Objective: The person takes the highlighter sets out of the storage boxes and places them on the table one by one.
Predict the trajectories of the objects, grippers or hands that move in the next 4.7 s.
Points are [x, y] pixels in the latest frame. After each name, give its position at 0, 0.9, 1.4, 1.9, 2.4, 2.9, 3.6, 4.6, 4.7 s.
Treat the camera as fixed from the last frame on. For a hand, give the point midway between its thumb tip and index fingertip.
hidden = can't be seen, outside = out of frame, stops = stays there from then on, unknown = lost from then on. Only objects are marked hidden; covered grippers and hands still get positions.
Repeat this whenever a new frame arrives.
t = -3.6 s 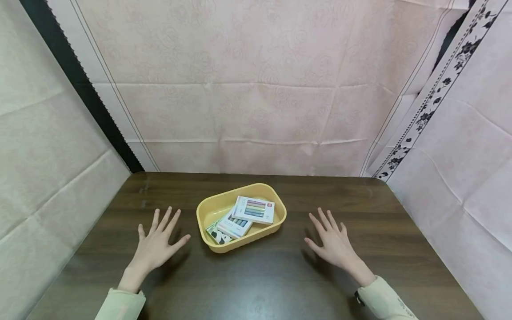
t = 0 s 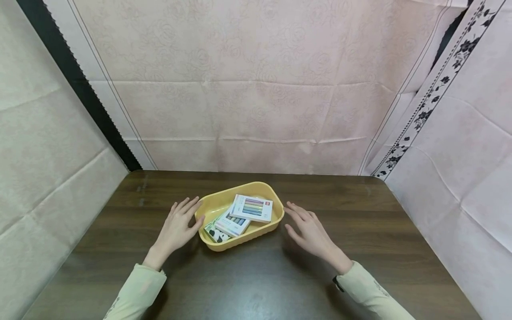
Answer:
right hand: [283, 217] [272, 214] [269, 212] [267, 211] [265, 210] [262, 208] [261, 206] [257, 202] [256, 202]

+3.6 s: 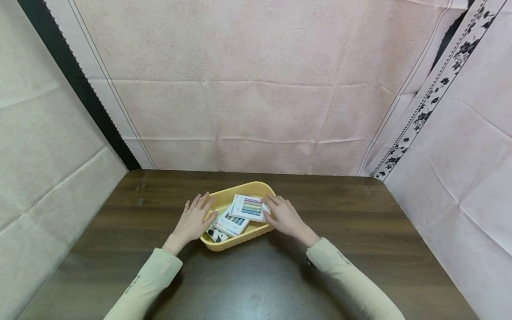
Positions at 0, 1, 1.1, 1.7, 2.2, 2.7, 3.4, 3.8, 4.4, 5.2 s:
right hand: [261, 206] [256, 202] [255, 202] [252, 202] [249, 202] [248, 201] [245, 201] [245, 202] [246, 201] [250, 194]

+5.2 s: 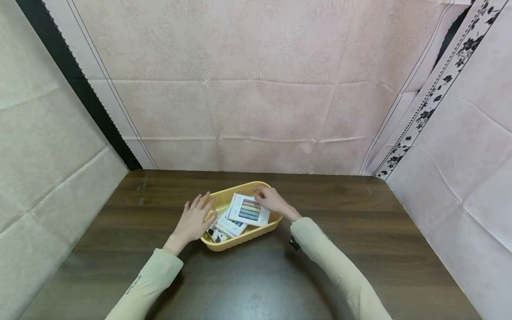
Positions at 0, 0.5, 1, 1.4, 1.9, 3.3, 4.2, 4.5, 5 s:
right hand: [251, 194] [251, 194] [253, 196] [257, 196] [258, 198] [260, 200] [260, 198] [261, 198] [265, 198]

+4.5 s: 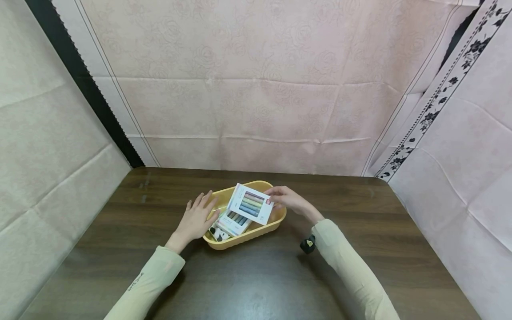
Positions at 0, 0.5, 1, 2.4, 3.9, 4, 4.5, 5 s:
white highlighter set box: [251, 204] [254, 202] [255, 202] [262, 199] [272, 200] [273, 200] [280, 200] [285, 200]
right hand: [264, 197] [267, 198] [269, 198] [275, 199] [285, 202] [286, 202] [292, 202] [298, 202]

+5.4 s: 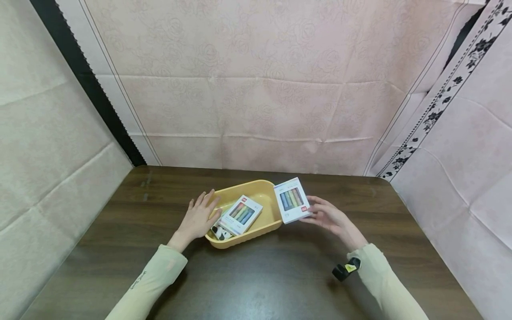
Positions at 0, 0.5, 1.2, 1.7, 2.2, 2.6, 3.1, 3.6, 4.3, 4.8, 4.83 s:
white highlighter set box: [293, 200] [296, 201] [303, 201] [306, 202] [308, 205] [308, 207] [309, 209] stops
right hand: [305, 202] [308, 203] [316, 203] [318, 204] [319, 206] [320, 208] [320, 210] [320, 212] stops

